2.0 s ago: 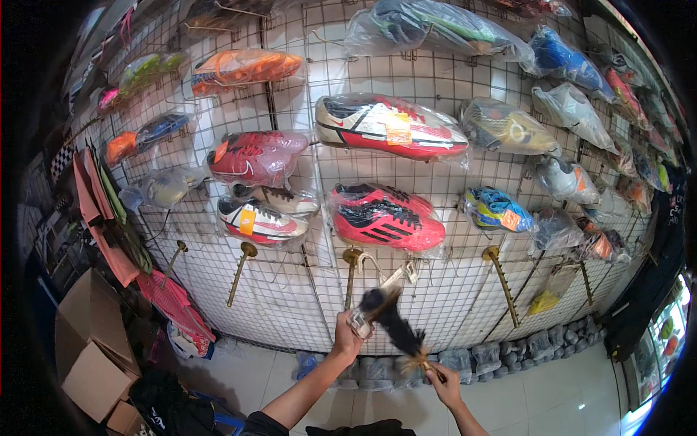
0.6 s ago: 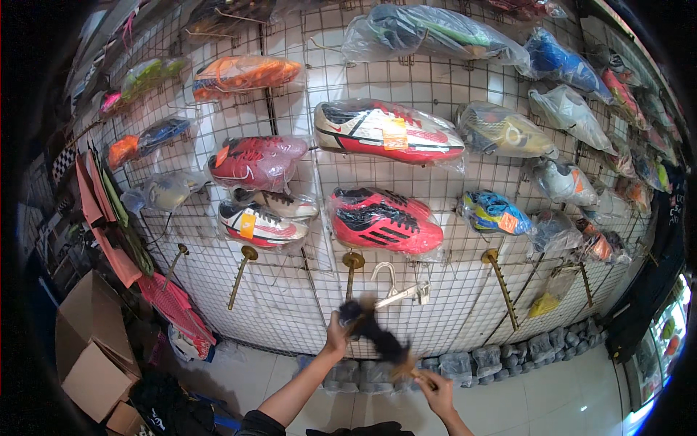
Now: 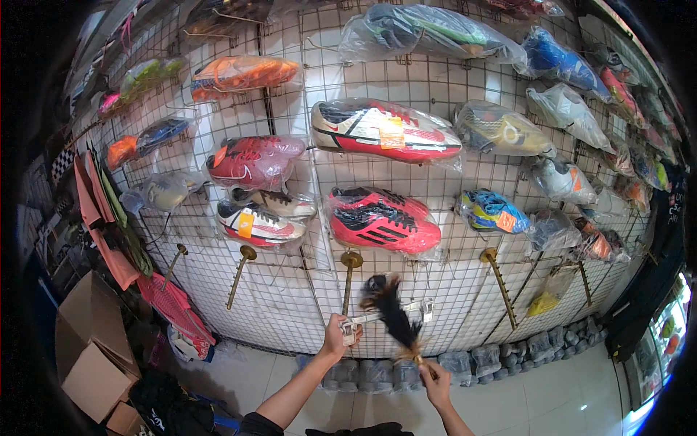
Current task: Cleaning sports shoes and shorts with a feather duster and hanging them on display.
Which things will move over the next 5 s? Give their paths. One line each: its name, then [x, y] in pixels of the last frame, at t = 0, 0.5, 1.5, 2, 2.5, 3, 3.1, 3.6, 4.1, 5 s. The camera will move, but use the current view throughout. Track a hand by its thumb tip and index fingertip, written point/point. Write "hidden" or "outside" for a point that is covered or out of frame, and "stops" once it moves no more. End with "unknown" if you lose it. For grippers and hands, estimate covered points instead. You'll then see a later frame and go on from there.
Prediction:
black feather duster: [399, 325] [387, 333] [416, 322] [426, 316] [419, 317] [404, 323] [406, 317] [366, 345] [415, 320] [419, 269]
white plastic clip hanger: [383, 315] [388, 312] [364, 308] [368, 306] [366, 312] [363, 320] [362, 319] [382, 306] [384, 316] [397, 300]
left hand: [342, 315]/[355, 328] [334, 312]/[347, 325] [330, 325]/[344, 315] [322, 323]/[333, 318] [326, 324]/[345, 321] [329, 329]/[341, 327] [325, 330]/[336, 326] [324, 316]/[344, 318] [336, 326]/[349, 331] [351, 295]/[362, 306]
right hand: [421, 367]/[419, 366] [419, 367]/[418, 363] [432, 367]/[429, 371] [433, 365]/[428, 373] [429, 365]/[423, 369] [425, 367]/[423, 364] [423, 367]/[421, 364] [406, 375]/[408, 369] [422, 368]/[420, 365] [445, 272]/[444, 261]

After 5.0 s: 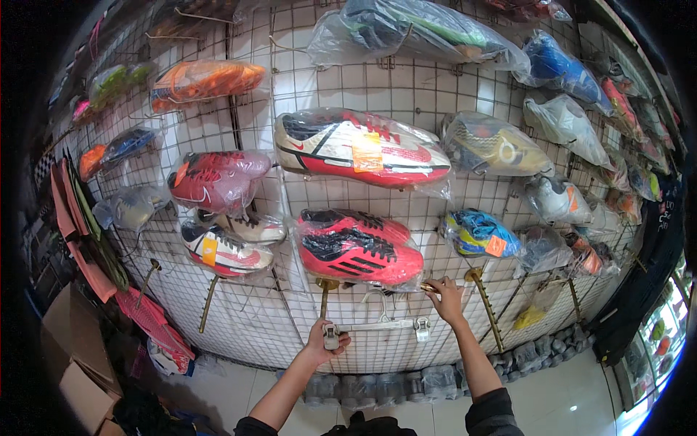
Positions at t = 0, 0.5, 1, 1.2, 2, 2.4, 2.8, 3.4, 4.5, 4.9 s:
black feather duster: [401, 290] [381, 291] [390, 283] stops
white plastic clip hanger: [377, 326] [363, 312] [362, 334] [345, 346] [185, 377] [159, 403] [137, 402] [152, 400] [139, 398] [103, 372]
black shorts with white flame print: [151, 434] [151, 434] [151, 434] [151, 434] [151, 434] [151, 434] [151, 434] [151, 434] [131, 422] [106, 401]
left hand: [328, 321]/[339, 331] [318, 312]/[332, 320] [313, 339]/[325, 346] [296, 355]/[310, 361] [161, 401]/[168, 397] [153, 434]/[157, 429] [140, 430]/[142, 428] [138, 421]/[139, 419] [121, 426]/[118, 428] [98, 412]/[92, 411]
right hand: [429, 294]/[428, 283] [430, 292]/[430, 282] [410, 319]/[410, 322] [390, 332]/[389, 331] [213, 357]/[216, 357] [168, 377]/[170, 375] [130, 373]/[127, 368] [144, 411]/[145, 410] [137, 407]/[131, 405] [105, 381]/[102, 373]

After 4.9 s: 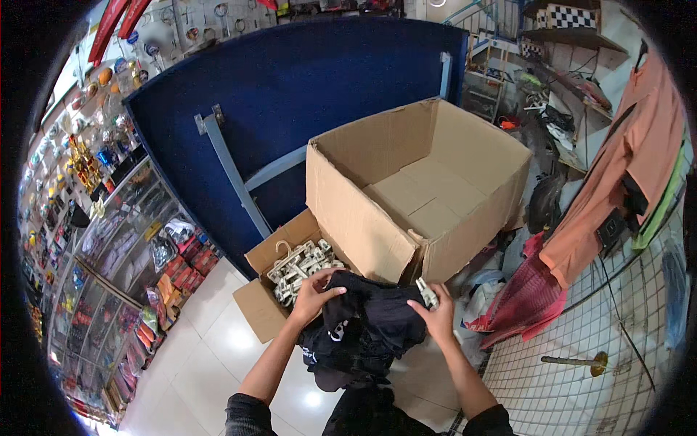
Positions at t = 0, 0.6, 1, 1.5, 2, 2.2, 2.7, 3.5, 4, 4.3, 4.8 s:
white plastic clip hanger: [428, 294] [514, 277] [534, 324] [558, 424] outside outside hidden hidden hidden hidden hidden
black shorts with white flame print: [372, 311] [410, 295] [439, 313] [485, 398] outside outside hidden hidden hidden hidden hidden
left hand: [344, 290]/[342, 270] [381, 244]/[385, 231] [435, 250]/[438, 240] [504, 346]/[513, 332] outside outside outside outside unknown
right hand: [412, 301]/[427, 289] [491, 281]/[499, 269] [532, 336]/[541, 322] [548, 409]/[567, 402] outside outside unknown

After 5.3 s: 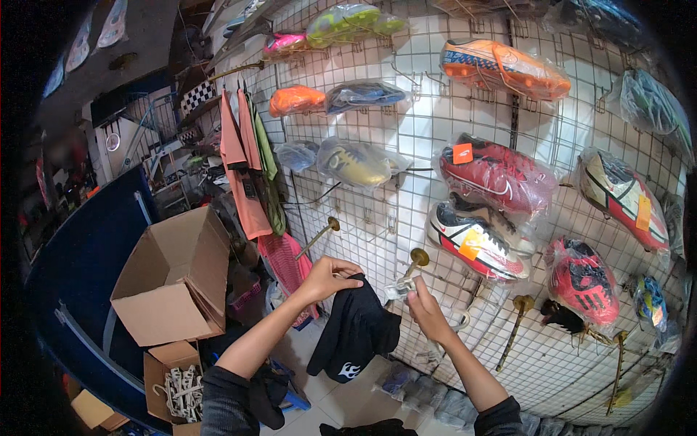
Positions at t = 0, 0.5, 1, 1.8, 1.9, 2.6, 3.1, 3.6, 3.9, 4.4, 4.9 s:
white plastic clip hanger: [419, 306] [401, 288] [400, 289] [427, 296] [434, 296] [463, 309] [502, 337] [508, 429] [514, 435] [532, 420] [545, 427]
black shorts with white flame print: [355, 329] [357, 326] [375, 336] [394, 340] [397, 338] [446, 354] [478, 381] outside outside outside outside
left hand: [360, 284]/[361, 272] [356, 280]/[357, 270] [374, 287]/[374, 276] [398, 292]/[391, 289] [403, 291]/[395, 288] [410, 302]/[415, 298] [447, 337]/[454, 336] [505, 423]/[514, 409] [542, 423]/[552, 411] [554, 406]/[560, 397] [561, 430]/[572, 419]
right hand: [407, 293]/[404, 292] [386, 280]/[386, 271] [394, 287]/[391, 279] [416, 328]/[424, 320] [422, 334]/[428, 326] [506, 349]/[511, 347] [543, 379]/[546, 384] outside/[552, 432] outside outside outside/[577, 431]

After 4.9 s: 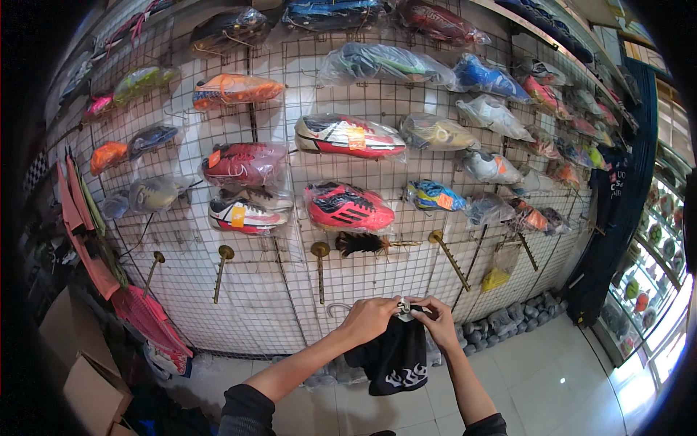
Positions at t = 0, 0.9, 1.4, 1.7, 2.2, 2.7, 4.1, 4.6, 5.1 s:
black feather duster: [370, 243] [370, 243] [370, 243] [380, 244] [478, 274] [468, 302] [464, 251] [403, 315] [391, 370]
white plastic clip hanger: [376, 315] [374, 277] [364, 277] [363, 268] [390, 262] [419, 269] [409, 248] [417, 227] [412, 215]
black shorts with white flame print: [394, 355] [379, 302] [357, 303] [361, 298] [386, 298] [414, 319] [405, 305] [402, 276] [399, 283]
left hand: [392, 310]/[396, 299] [345, 285]/[352, 283] [330, 267]/[337, 274] [328, 264]/[339, 270] [355, 266]/[366, 267] [376, 269]/[392, 270] [372, 238]/[384, 242] [366, 213]/[375, 213] [353, 200]/[367, 202]
right hand: [411, 313]/[413, 305] [412, 264]/[410, 263] [403, 249]/[402, 244] [413, 258]/[414, 253] [460, 319]/[464, 316] [441, 348]/[447, 341] [463, 302]/[467, 293] [451, 326]/[457, 319] [435, 366]/[437, 359]

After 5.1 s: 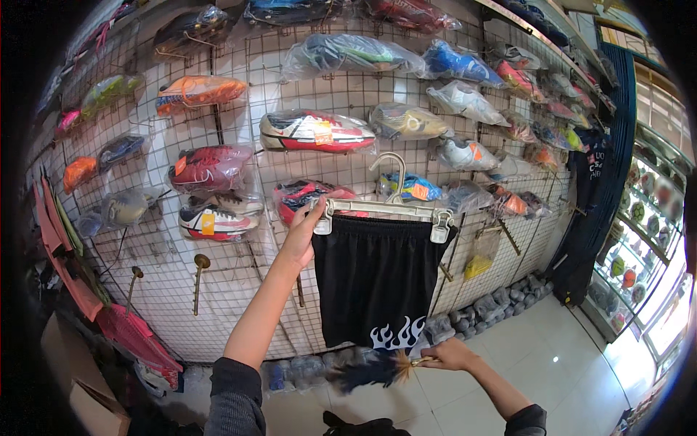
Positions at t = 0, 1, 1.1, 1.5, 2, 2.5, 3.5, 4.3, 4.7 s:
black feather duster: [379, 371] [467, 253] [477, 253] [415, 288] [416, 300] [429, 291] [375, 385] [366, 323] [365, 353]
white plastic clip hanger: [386, 209] [422, 315] [427, 311] [413, 269] [403, 259] [383, 251] [345, 195] [352, 243] [359, 243]
black shorts with white flame print: [378, 281] [404, 354] [410, 343] [402, 322] [400, 310] [389, 302] [358, 272] [350, 298] [356, 299]
left hand: [322, 199]/[338, 199] [411, 354]/[403, 306] [422, 356]/[410, 314] [366, 276]/[381, 279] [350, 264]/[373, 266] [330, 259]/[353, 258] [273, 203]/[298, 200] [293, 236]/[309, 234] [295, 242]/[312, 241]
right hand: [425, 361]/[426, 354] [422, 308]/[425, 308] [424, 303]/[427, 306] [417, 339]/[418, 340] [416, 350]/[418, 354] [423, 339]/[424, 346] [411, 373]/[414, 363] [423, 336]/[431, 329] [405, 353]/[412, 345]

